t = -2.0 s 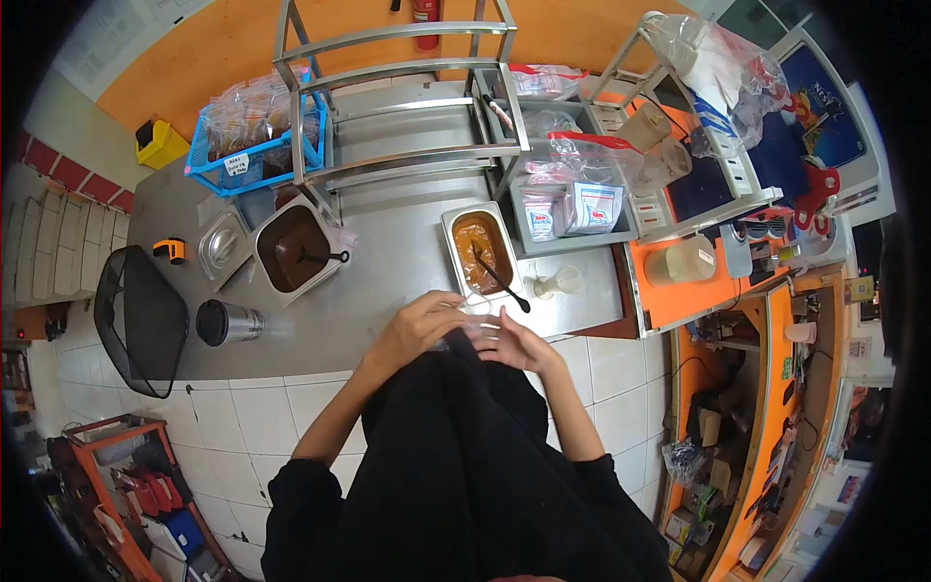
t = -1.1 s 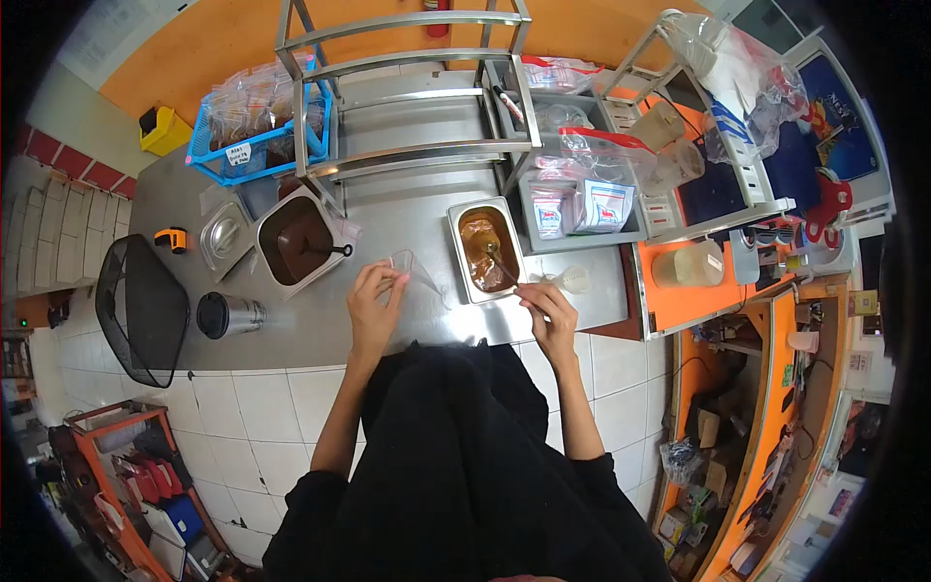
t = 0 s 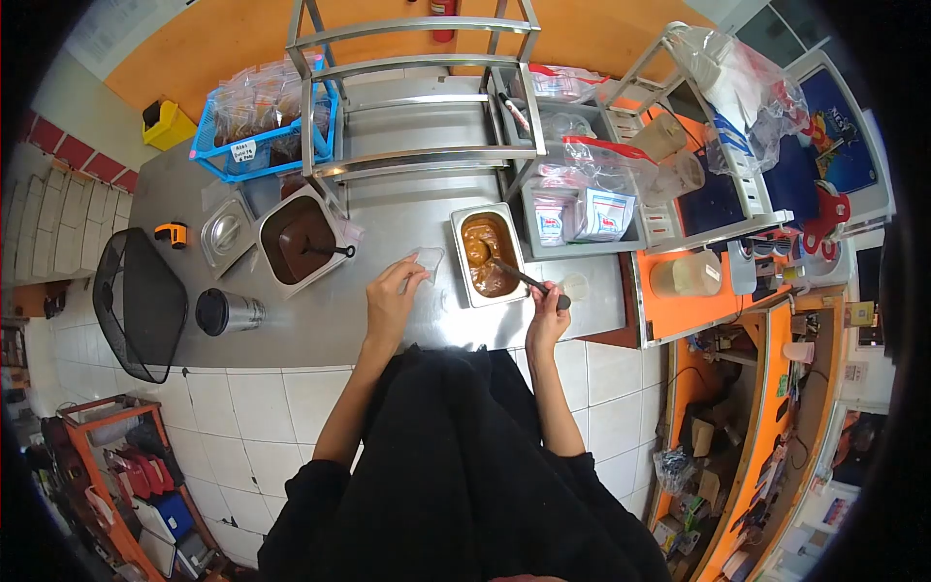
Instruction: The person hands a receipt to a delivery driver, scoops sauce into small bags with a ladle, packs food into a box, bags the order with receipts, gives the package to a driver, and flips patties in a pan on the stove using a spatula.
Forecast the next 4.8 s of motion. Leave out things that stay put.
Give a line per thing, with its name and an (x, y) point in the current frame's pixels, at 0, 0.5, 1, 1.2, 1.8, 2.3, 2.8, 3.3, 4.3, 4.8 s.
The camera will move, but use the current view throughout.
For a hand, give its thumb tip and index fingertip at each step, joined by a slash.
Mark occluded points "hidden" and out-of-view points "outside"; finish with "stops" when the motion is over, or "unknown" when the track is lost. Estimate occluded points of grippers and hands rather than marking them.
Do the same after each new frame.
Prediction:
small clear zip sauce bag: (426, 263) (443, 260) (485, 236) (484, 235) (485, 240) (487, 240) (486, 236) (485, 233) (413, 391) outside
black ladle for orange sauce: (515, 272) (539, 273) (565, 252) (563, 252) (562, 255) (550, 261) (556, 251) (553, 237) (489, 263) (489, 263)
left hand: (423, 274)/(419, 272) (447, 268)/(442, 256) (485, 248)/(477, 241) (488, 240)/(483, 235) (488, 236)/(483, 232) (483, 229)/(482, 223) (483, 229)/(480, 227) (482, 231)/(477, 229) (429, 398)/(417, 402) outside
right hand: (558, 289)/(547, 284) (589, 310)/(576, 303) (629, 306)/(617, 294) (629, 307)/(616, 294) (621, 321)/(612, 305) (587, 332)/(586, 320) (608, 316)/(599, 299) (626, 289)/(611, 276) (437, 382)/(425, 367) outside

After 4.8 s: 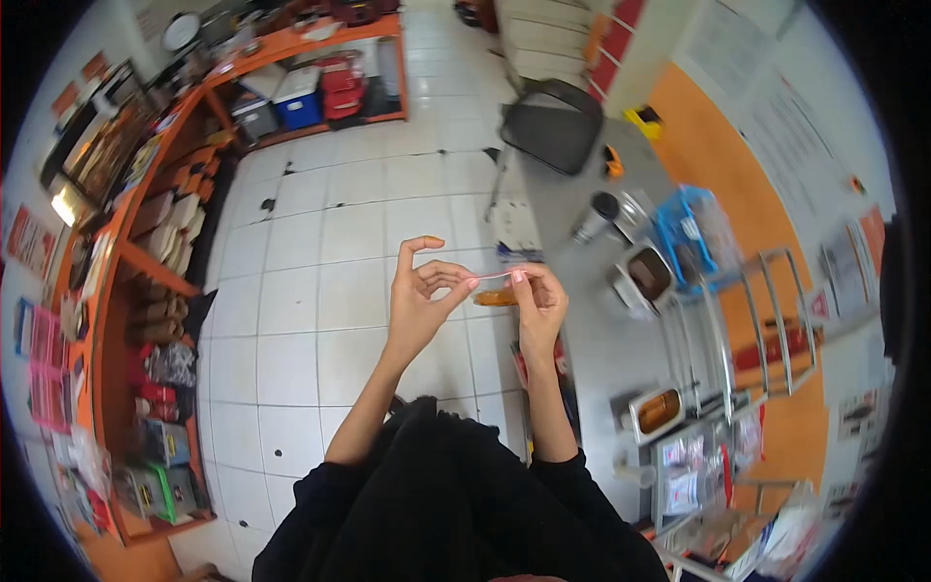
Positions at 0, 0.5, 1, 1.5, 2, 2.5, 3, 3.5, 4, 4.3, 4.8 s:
small clear zip sauce bag: (495, 288) (188, 306) (126, 305) (80, 301) (62, 310) (72, 312) (66, 315) hidden hidden hidden hidden
left hand: (473, 282)/(442, 248) (180, 301)/(158, 297) (121, 308)/(111, 308) (126, 364)/(129, 373) (76, 309)/(76, 317) (88, 300)/(84, 312) (84, 330)/(90, 338) (76, 360)/(88, 359) (78, 325)/(79, 340) (74, 337)/(78, 343) (72, 338)/(77, 344)
right hand: (513, 275)/(510, 272) (195, 293)/(193, 289) (130, 297)/(128, 298) (78, 293)/(78, 294) (59, 308)/(60, 308) (70, 312)/(71, 314) (68, 308)/(69, 311) (66, 304)/(63, 310) (77, 305)/(78, 303) stops

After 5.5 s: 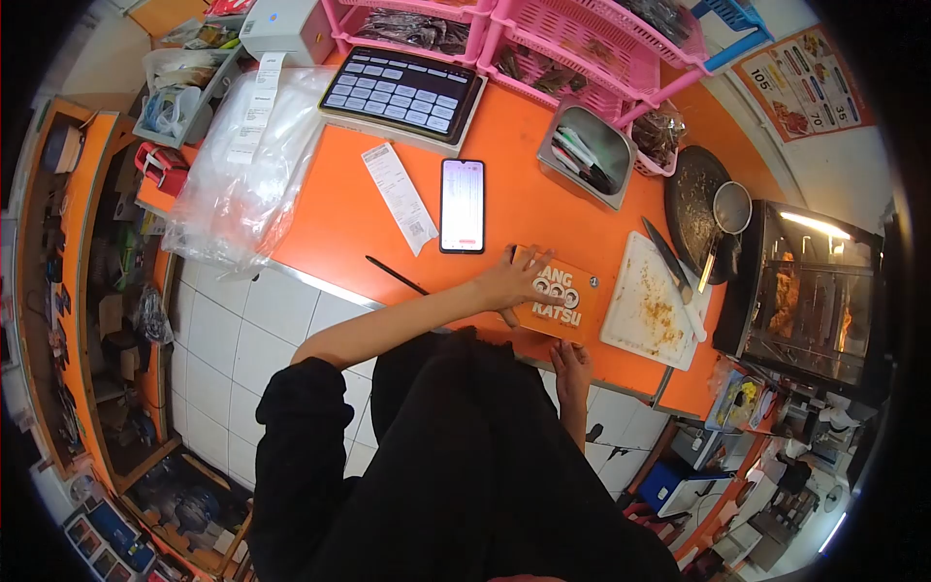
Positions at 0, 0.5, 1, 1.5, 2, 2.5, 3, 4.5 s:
orange Mang Katsu food box: (553, 297) (556, 287) (554, 285) (534, 278) stops
clear plastic carrier bag: hidden hidden hidden hidden (203, 199) (208, 200) (132, 203) (151, 200)
left hand: (511, 327)/(565, 300) (534, 299)/(575, 302) (538, 326)/(570, 299) (199, 263)/(212, 259) (219, 207)/(224, 189) (214, 201)/(216, 191) (123, 230)/(140, 207) (151, 215)/(144, 219)
right hand: (570, 342)/(569, 339) (586, 328)/(591, 326) (592, 325)/(592, 317) (283, 238)/(282, 229) (189, 209)/(184, 199) (200, 227)/(201, 210) (112, 219)/(105, 215) (157, 215)/(165, 218)

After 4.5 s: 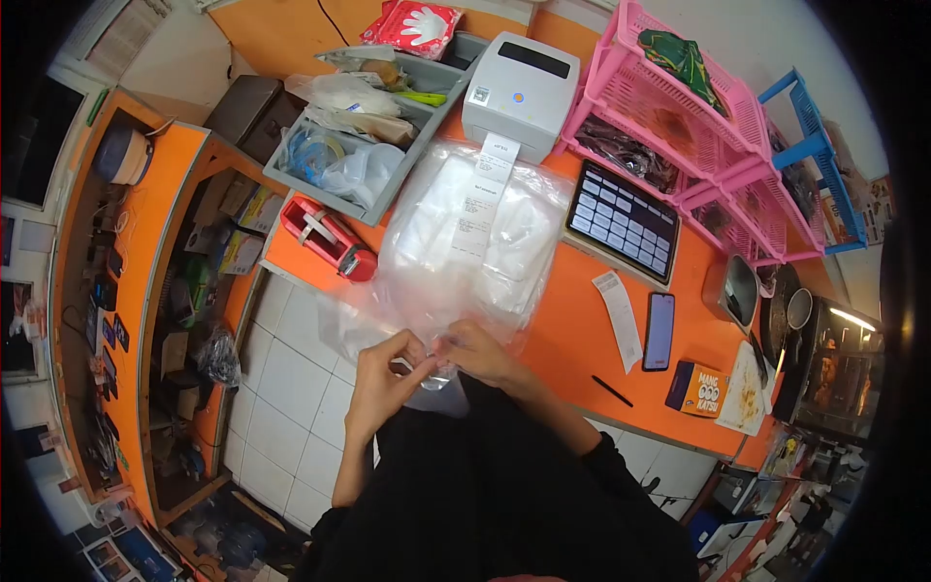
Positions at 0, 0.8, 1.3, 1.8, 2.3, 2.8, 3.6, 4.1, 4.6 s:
orange Mang Katsu food box: (697, 390) (697, 390) (697, 390) (697, 390) (697, 390) (697, 390) (717, 386) (510, 349) (488, 357)
clear plastic carrier bag: (415, 332) (401, 353) (439, 333) (443, 310) (441, 315) (463, 353) (508, 335) (496, 323) (492, 341)
left hand: (434, 361)/(419, 364) (300, 370)/(298, 360) (352, 339)/(358, 332) (360, 323)/(373, 311) (401, 387)/(426, 359) (386, 343)/(371, 339) (502, 352)/(487, 377) (515, 392)/(502, 408) (449, 350)/(458, 367)
right hand: (429, 354)/(436, 358) (369, 186)/(371, 181) (367, 189)/(371, 186) (361, 157)/(366, 159) (379, 339)/(384, 340) (532, 413)/(516, 404) (714, 402)/(749, 341) (503, 383)/(542, 322) (477, 382)/(479, 336)

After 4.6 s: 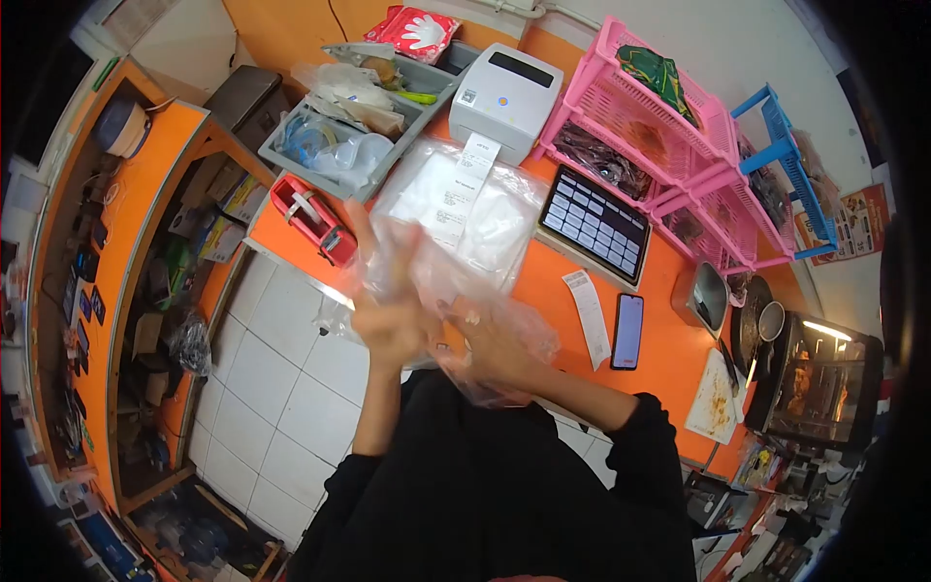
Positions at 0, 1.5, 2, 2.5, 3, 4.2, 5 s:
orange Mang Katsu food box: (458, 332) (481, 317) stops
clear plastic carrier bag: (463, 320) (461, 300) (464, 307) (471, 297) (466, 296) (468, 308) (471, 339)
long printed receipt strip: (460, 196) (456, 189) (453, 210) (454, 204) (451, 203) (484, 306) (513, 345)
left hand: (423, 295)/(430, 313) (473, 158)/(472, 150) (474, 163)/(472, 162) (472, 166)/(470, 167) (468, 172)/(468, 166) (457, 331)/(463, 321) (461, 409)/(455, 393)
right hand: (446, 354)/(451, 310) (493, 138)/(493, 136) (516, 272)/(506, 264) (562, 282)/(534, 281) (470, 163)/(472, 155) (505, 302)/(500, 293) (533, 349)/(532, 335)

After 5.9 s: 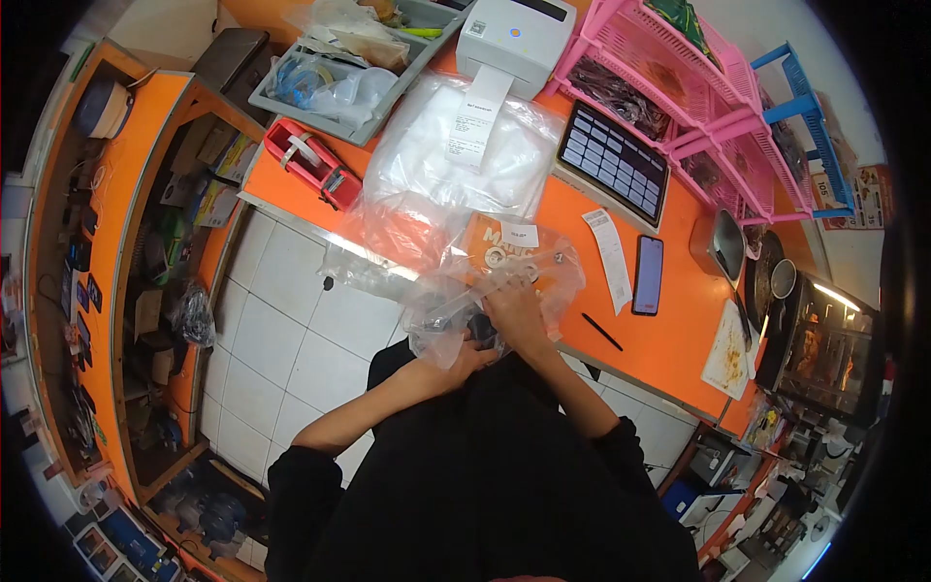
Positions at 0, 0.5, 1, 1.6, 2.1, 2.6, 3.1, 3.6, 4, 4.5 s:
clear plastic carrier bag: (487, 288) (493, 281) (511, 276) (499, 257) (489, 282) (535, 269) (529, 265) (528, 271) (535, 277) (551, 272)
loose white paper receipt: (610, 259) (610, 259) (610, 259) (524, 313) (505, 280) (525, 274) (525, 274) hidden hidden hidden
left hand: (468, 368)/(497, 352) (496, 340)/(495, 322) (456, 310)/(458, 262) (465, 251)/(429, 248) (431, 314)/(382, 223) (478, 245)/(505, 213) (467, 240)/(505, 215) (494, 239)/(510, 206) (502, 239)/(497, 237) (484, 237)/(500, 224)
right hand: (485, 300)/(482, 285) (498, 277)/(494, 258) (656, 262)/(658, 249) (573, 311)/(561, 286) (474, 246)/(467, 224) (526, 255)/(511, 245) (505, 254)/(494, 239) (495, 248)/(492, 225) (565, 283)/(562, 274) (636, 383)/(663, 316)

